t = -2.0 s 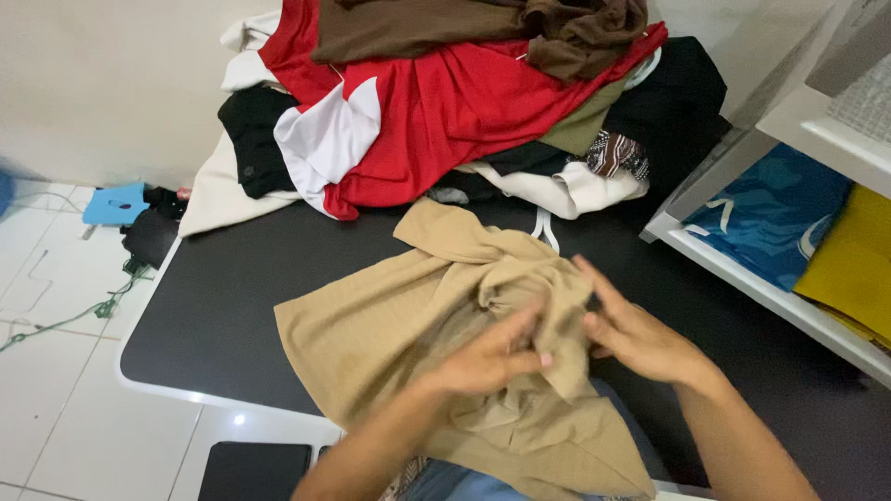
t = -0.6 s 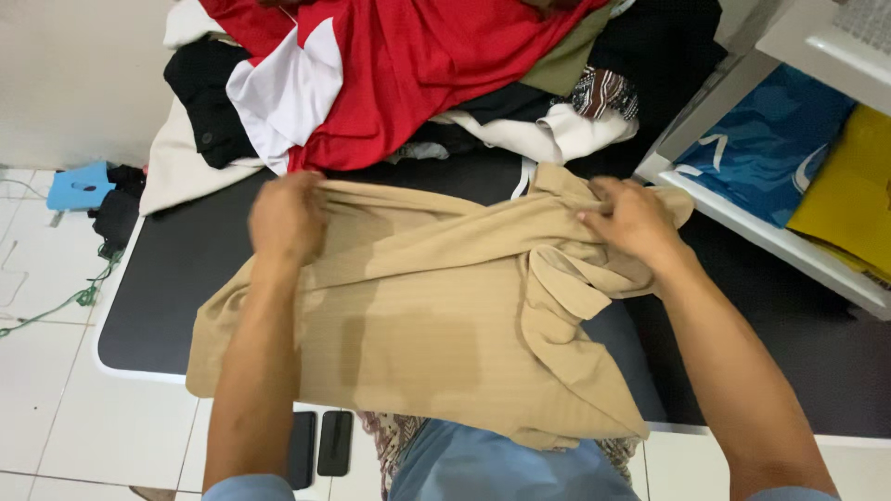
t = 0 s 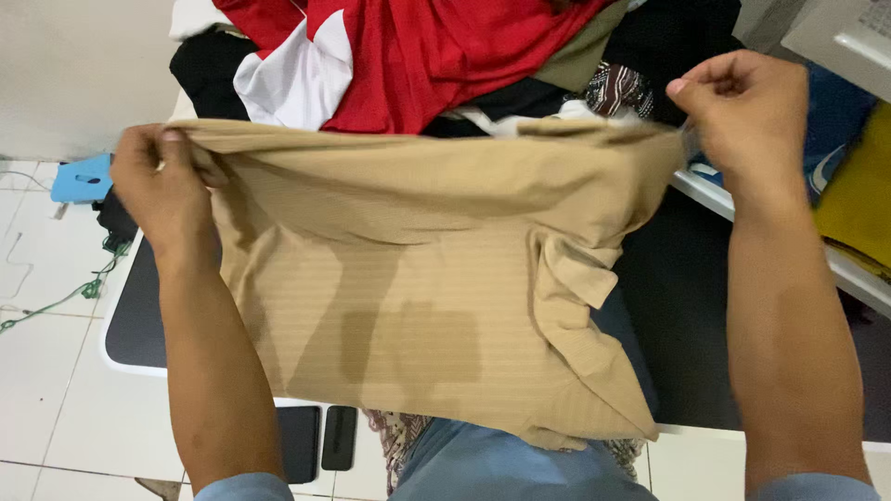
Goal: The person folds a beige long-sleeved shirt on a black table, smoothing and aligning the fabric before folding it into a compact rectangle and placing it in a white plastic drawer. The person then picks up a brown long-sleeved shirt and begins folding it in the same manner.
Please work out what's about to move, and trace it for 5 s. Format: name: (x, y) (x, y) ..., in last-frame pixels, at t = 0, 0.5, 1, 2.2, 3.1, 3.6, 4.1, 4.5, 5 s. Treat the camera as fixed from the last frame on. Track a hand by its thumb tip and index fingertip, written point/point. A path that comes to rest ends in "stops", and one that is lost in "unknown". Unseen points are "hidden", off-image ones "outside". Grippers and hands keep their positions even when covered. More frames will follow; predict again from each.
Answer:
beige ribbed shirt: (418, 285) (424, 290) (450, 244) (469, 270) (463, 272) (460, 266) (467, 258) (464, 257) (474, 263)
left hand: (176, 131)/(186, 143) (215, 167)/(227, 175) (214, 84)/(207, 73) (333, 226)/(325, 198) (334, 223)/(313, 187) (351, 222)/(325, 185) (338, 377)/(333, 358) (539, 427)/(559, 421) (545, 400)/(555, 377)
right hand: (671, 93)/(676, 90) (557, 187)/(567, 166) outside (655, 306)/(665, 267) (578, 214)/(579, 178) (558, 208)/(576, 166) (644, 443)/(668, 448) (614, 443)/(614, 425) (682, 432)/(679, 395)

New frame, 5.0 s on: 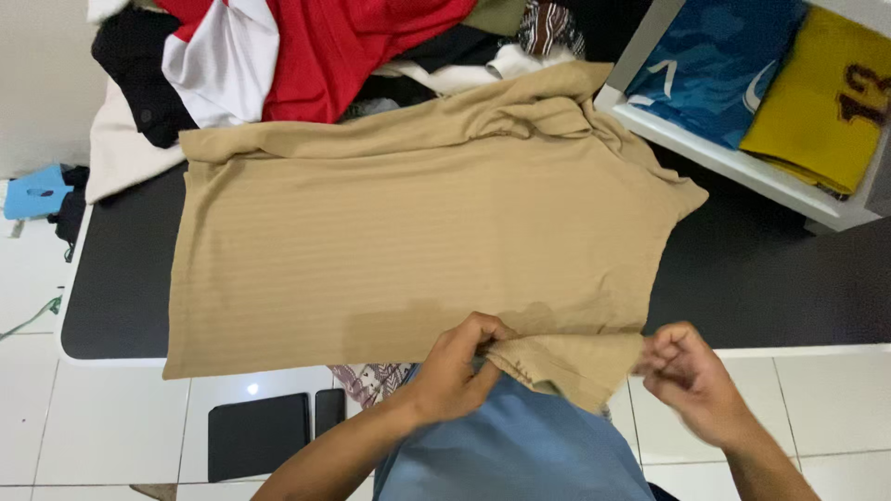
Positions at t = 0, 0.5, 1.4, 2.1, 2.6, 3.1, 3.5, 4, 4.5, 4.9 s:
beige ribbed shirt: (425, 234) (413, 229) (427, 228) (432, 227) (447, 204) (445, 197) (444, 195) (432, 203) (436, 195) (422, 191)
left hand: (500, 358)/(506, 333) (504, 332)/(503, 324) (259, 358)/(262, 327) (162, 338)/(156, 329) (184, 247)/(174, 252) (194, 206)/(178, 207) (206, 252)/(176, 223) (188, 286)/(163, 275) (178, 284)/(162, 281) (459, 215)/(446, 180)
right hand: (645, 376)/(640, 341) (558, 369)/(550, 325) (634, 324)/(630, 306) (633, 290)/(621, 278) (597, 139)/(594, 132) (598, 128)/(600, 120) (596, 142)/(610, 115) (644, 276)/(661, 271) (658, 269)/(672, 261) (652, 298)/(662, 266)

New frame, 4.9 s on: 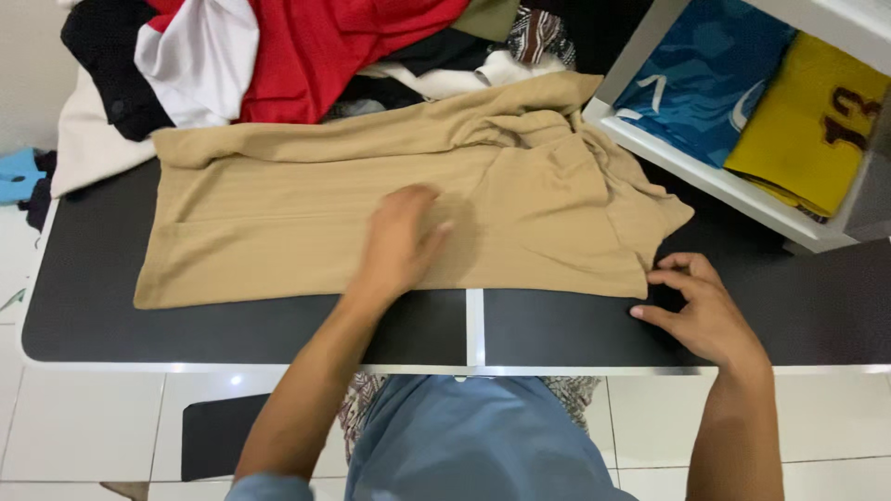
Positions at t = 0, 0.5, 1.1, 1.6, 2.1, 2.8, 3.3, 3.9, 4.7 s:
beige ribbed shirt: (411, 202) (419, 208) (425, 211) (417, 203) (422, 216) (422, 245) (423, 240) stops
left hand: (445, 228)/(433, 193) (579, 180)/(601, 160) (585, 190)/(597, 155) (238, 260)/(243, 249) (258, 300)/(228, 258) (530, 227)/(510, 200) (509, 208)/(511, 189) (510, 278)/(515, 251) (531, 313)/(537, 273)
right hand: (636, 315)/(646, 283) (643, 308)/(649, 284) (651, 292)/(670, 282) (608, 263)/(615, 247) (567, 297)/(590, 237) (587, 206)/(596, 218) (601, 179)/(602, 177) (618, 263)/(601, 250) (553, 303)/(561, 260)

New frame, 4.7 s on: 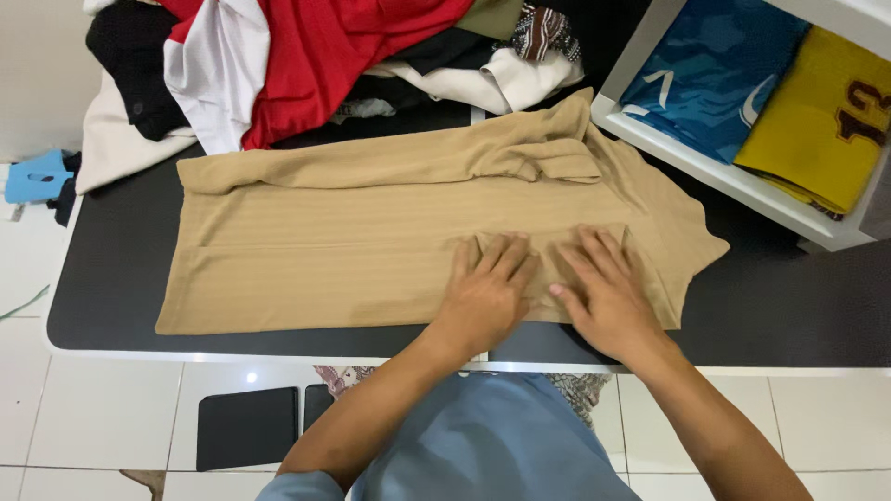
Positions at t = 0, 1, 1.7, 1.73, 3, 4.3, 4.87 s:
beige ribbed shirt: (429, 227) (438, 239) (436, 235) (436, 234) (438, 249) (438, 248) (436, 241)
left hand: (533, 299)/(539, 259) (244, 234)/(246, 206) (191, 141)/(196, 137) (191, 138)/(196, 135) (223, 220)/(203, 187) (209, 201)/(196, 183) (408, 240)/(389, 180)
right hand: (555, 289)/(563, 246) (585, 210)/(584, 172) (626, 96)/(615, 90) (625, 91)/(614, 86) (615, 232)/(607, 210) (617, 202)/(611, 183) (570, 210)/(565, 178)

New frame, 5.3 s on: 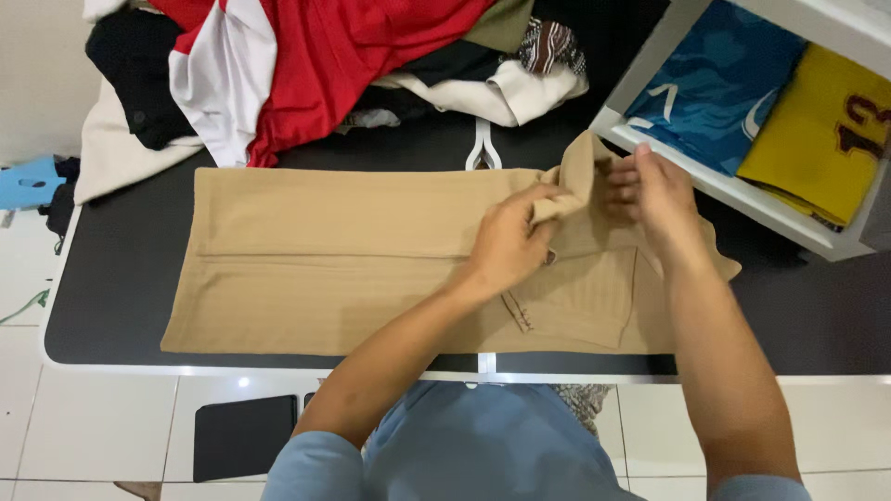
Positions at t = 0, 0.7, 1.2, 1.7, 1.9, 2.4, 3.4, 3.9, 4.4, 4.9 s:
left hand: (552, 227)/(563, 199) (596, 322)/(620, 291) (589, 327)/(613, 295) (395, 235)/(389, 188) (281, 254)/(259, 218) (262, 270)/(244, 234) (543, 310)/(535, 256) (546, 243)/(530, 201) (514, 209)/(503, 172) (287, 250)/(304, 235)
right hand: (639, 145)/(615, 159) (662, 175)/(671, 161) (678, 172)/(683, 163) (658, 192)/(649, 156) (650, 187)/(642, 168) (659, 169)/(678, 166) (587, 312)/(577, 289) (616, 208)/(607, 224) (596, 195)/(611, 169) (527, 265)/(523, 250)

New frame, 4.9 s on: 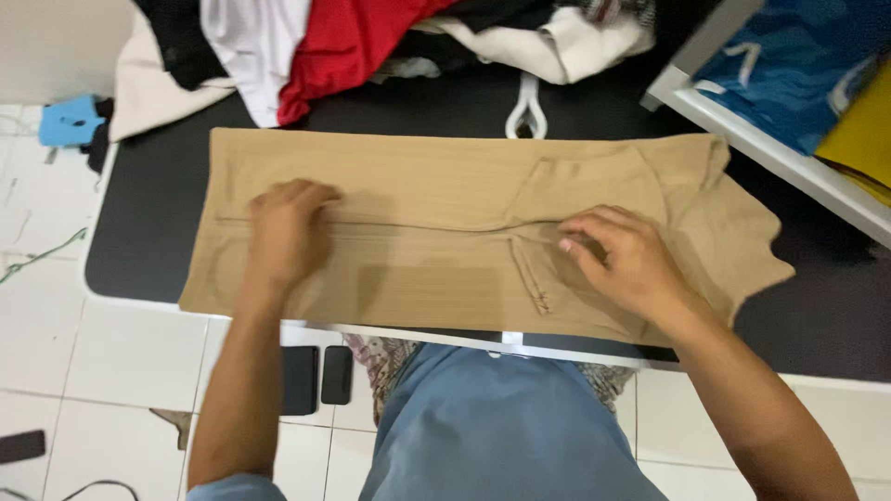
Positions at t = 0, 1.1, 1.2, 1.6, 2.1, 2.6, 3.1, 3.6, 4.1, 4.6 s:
beige ribbed shirt: (480, 232) (487, 239) (484, 241) (489, 242) (493, 246) (479, 244) (494, 241) (488, 242) stops
left hand: (317, 214)/(335, 200) (231, 219)/(226, 209) (231, 225)/(218, 208) (307, 272)/(277, 225) (235, 236)/(236, 226) (132, 289)/(124, 299) (243, 218)/(213, 189) (219, 225)/(183, 211) (195, 275)/(184, 279) (231, 252)/(205, 227)
right hand: (568, 246)/(565, 230) (547, 244)/(550, 234) (549, 245)/(553, 228) (522, 315)/(537, 241) (546, 279)/(556, 264) (574, 295)/(581, 278) (532, 255)/(547, 238) (528, 278)/(545, 249) (514, 335)/(512, 319) (515, 330)/(521, 316)

